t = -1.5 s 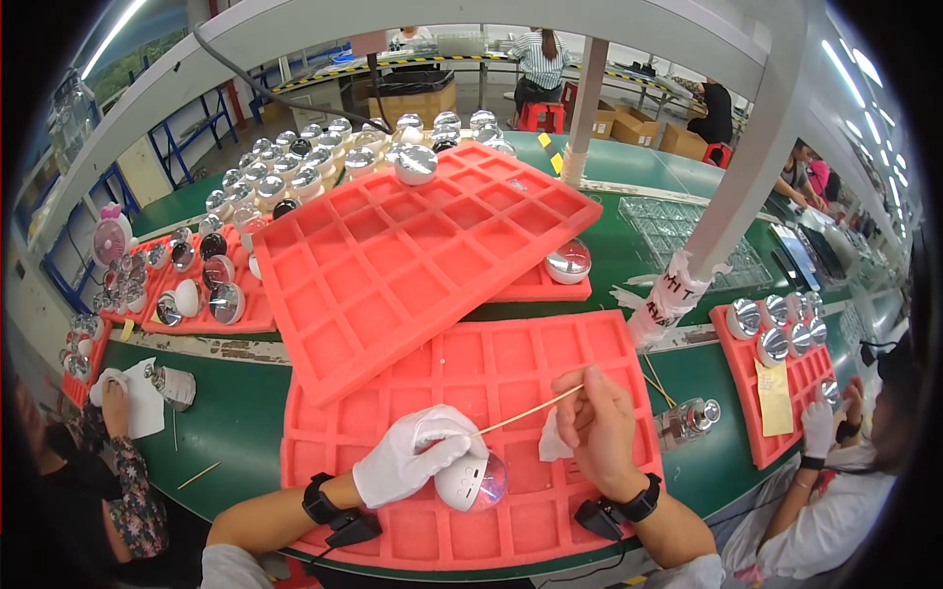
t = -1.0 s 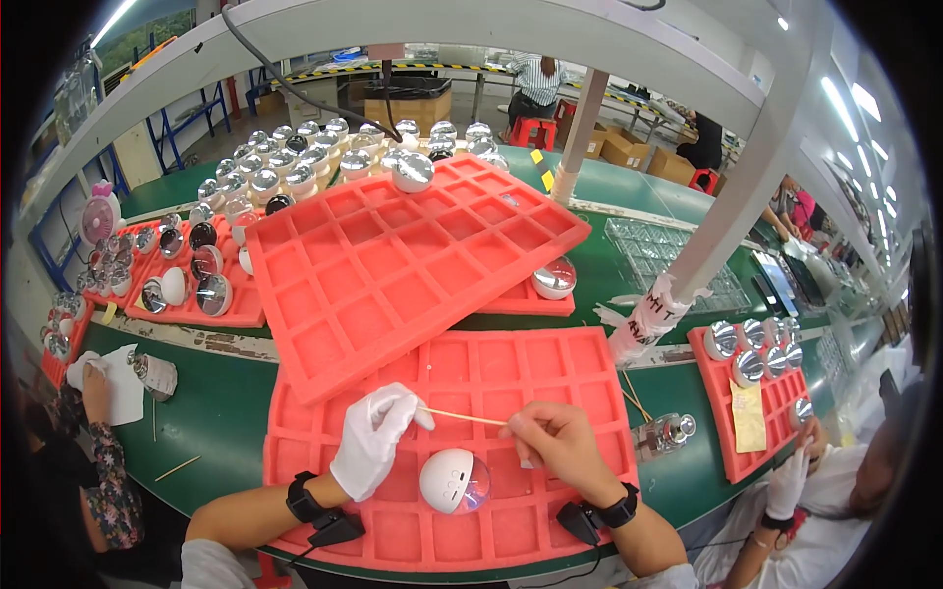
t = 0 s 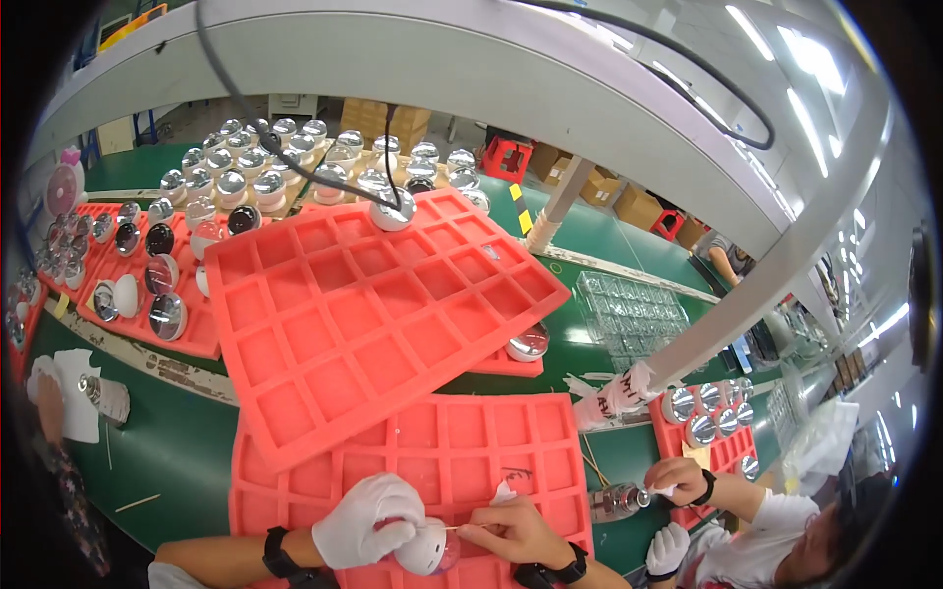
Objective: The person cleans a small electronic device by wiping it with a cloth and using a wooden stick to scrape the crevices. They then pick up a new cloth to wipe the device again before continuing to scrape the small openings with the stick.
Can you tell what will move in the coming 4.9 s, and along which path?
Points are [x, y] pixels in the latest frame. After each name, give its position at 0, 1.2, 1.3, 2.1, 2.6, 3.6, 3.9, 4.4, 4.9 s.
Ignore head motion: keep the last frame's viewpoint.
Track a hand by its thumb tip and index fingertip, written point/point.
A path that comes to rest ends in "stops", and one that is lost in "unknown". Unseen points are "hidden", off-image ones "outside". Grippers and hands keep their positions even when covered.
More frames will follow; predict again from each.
thin wooden stick: [460, 527] hidden hidden hidden [446, 542] [459, 521] [454, 513] [456, 500] [465, 501]
left hand: [421, 528]/[415, 523] [430, 540]/[432, 540] [429, 540]/[433, 539] [435, 553]/[449, 539] [432, 537]/[450, 527] [425, 515]/[421, 513] [420, 501]/[416, 505] [415, 485]/[414, 486] [414, 485]/[419, 488]
right hand: [462, 530]/[472, 536] [462, 549]/[471, 552] [463, 548]/[474, 549] [473, 537]/[479, 541] [464, 540]/[471, 541] [466, 527]/[462, 523] [463, 519]/[450, 515] [470, 506]/[460, 511] [475, 503]/[466, 498]

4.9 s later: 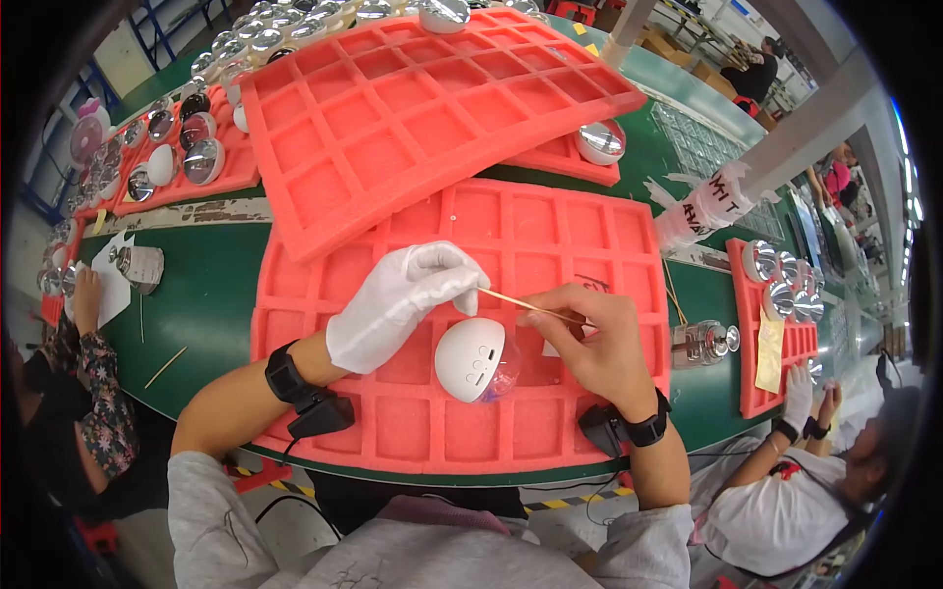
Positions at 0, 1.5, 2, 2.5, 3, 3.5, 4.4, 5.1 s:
thin wooden stick: [530, 306] [580, 260] [624, 233] [625, 246] [654, 246] [499, 358] [487, 372] [489, 372]
left hand: [468, 276]/[475, 285] [476, 423]/[503, 340] [476, 408]/[507, 344] [477, 399]/[510, 319] [488, 398]/[511, 321] [480, 391]/[504, 320] [487, 394]/[508, 320] [484, 391]/[483, 343]
right hand: [541, 313]/[531, 307] [611, 226]/[577, 296] [631, 238]/[577, 315] [649, 241]/[581, 323] [650, 268]/[580, 349] [642, 285]/[566, 360] [625, 246]/[559, 337] [619, 291]/[558, 363]

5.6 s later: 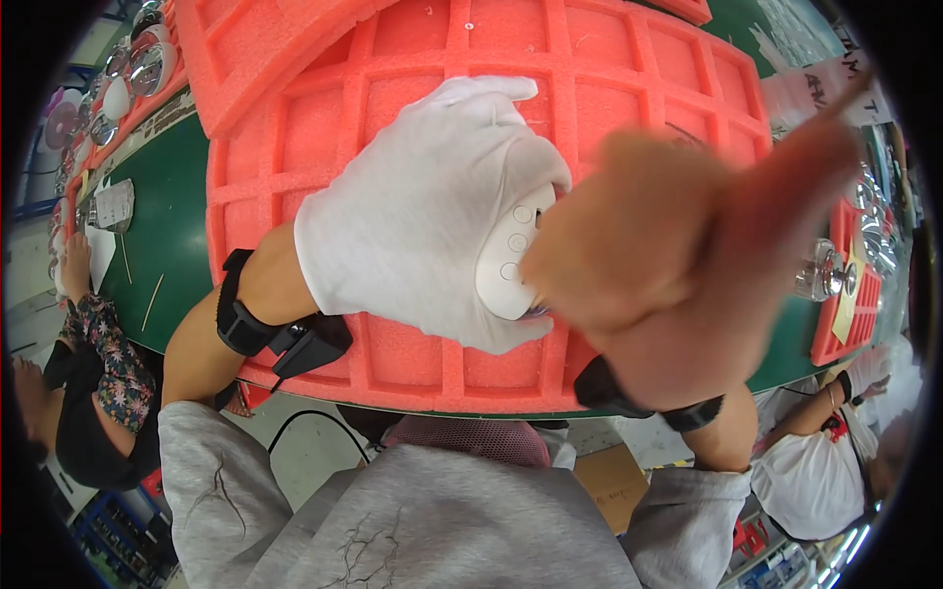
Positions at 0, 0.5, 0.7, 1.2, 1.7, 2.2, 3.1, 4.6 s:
white round device with clear dome: [510, 259] [525, 256] [531, 256] [547, 253] [547, 252] [540, 254] [553, 254] [558, 248]
thin wooden stick: [846, 100] hidden [545, 279] [555, 259] [657, 76] [597, 232] [575, 258] [565, 275]
left hand: [521, 320]/[551, 206] [506, 313]/[560, 186] [514, 308]/[564, 183] [521, 306]/[562, 197] [523, 297]/[562, 180] [511, 300]/[550, 185] [518, 300]/[546, 189] [522, 296]/[517, 218]
right hand: [823, 154]/[643, 271] [835, 143]/[693, 245] [849, 100]/[672, 239] [868, 106]/[719, 243] [769, 38]/[711, 183] [735, 16]/[731, 126] unknown

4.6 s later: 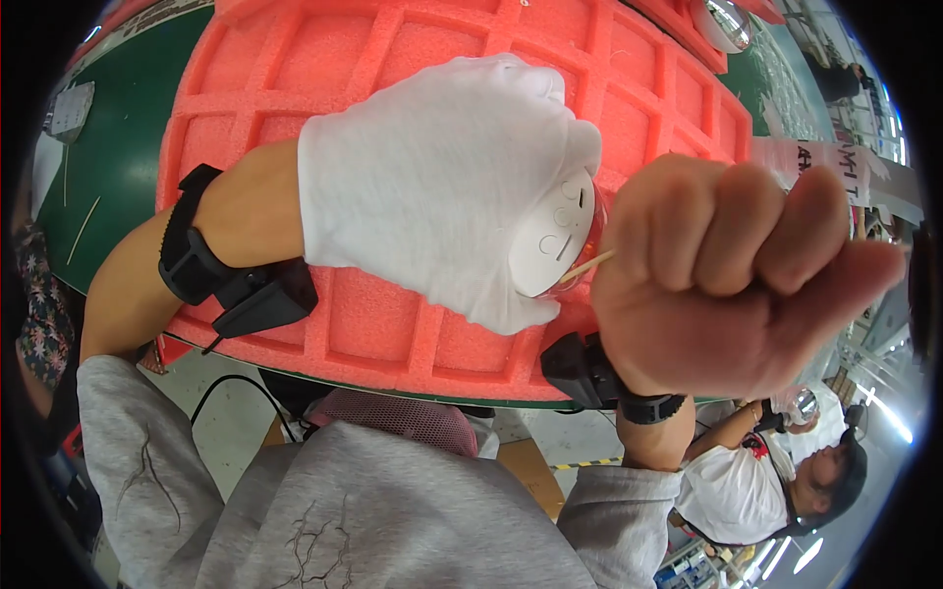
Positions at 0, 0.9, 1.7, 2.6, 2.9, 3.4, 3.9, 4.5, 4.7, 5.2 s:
white round device with clear dome: [557, 236] [523, 241] [516, 238] [507, 246] [507, 256] [524, 239] [517, 232] [530, 217] [540, 223] [525, 261]
thin wooden stick: [591, 264] [606, 240] [616, 234] [588, 273] [624, 289] [661, 206] [740, 176] [810, 376] [735, 311] [792, 376]
small white cloth: hidden hidden hidden hidden hidden hidden [658, 244] [658, 244] [658, 244] [809, 314]
left hand: [507, 277]/[524, 197] [479, 287]/[568, 194] [508, 276]/[582, 185] [511, 306]/[529, 208] [520, 295]/[533, 203] [515, 290]/[555, 199] [494, 304]/[562, 191] [525, 292]/[560, 184] [504, 293]/[549, 186] [480, 320]/[587, 250]
right hand: [880, 301]/[761, 302] [855, 156]/[773, 214] [841, 135]/[771, 192] [826, 146]/[746, 212] [863, 212]/[725, 263] [838, 145]/[775, 185] [707, 183]/[709, 175] [794, 338]/[794, 332] [717, 299]/[716, 293] [785, 329]/[793, 333]

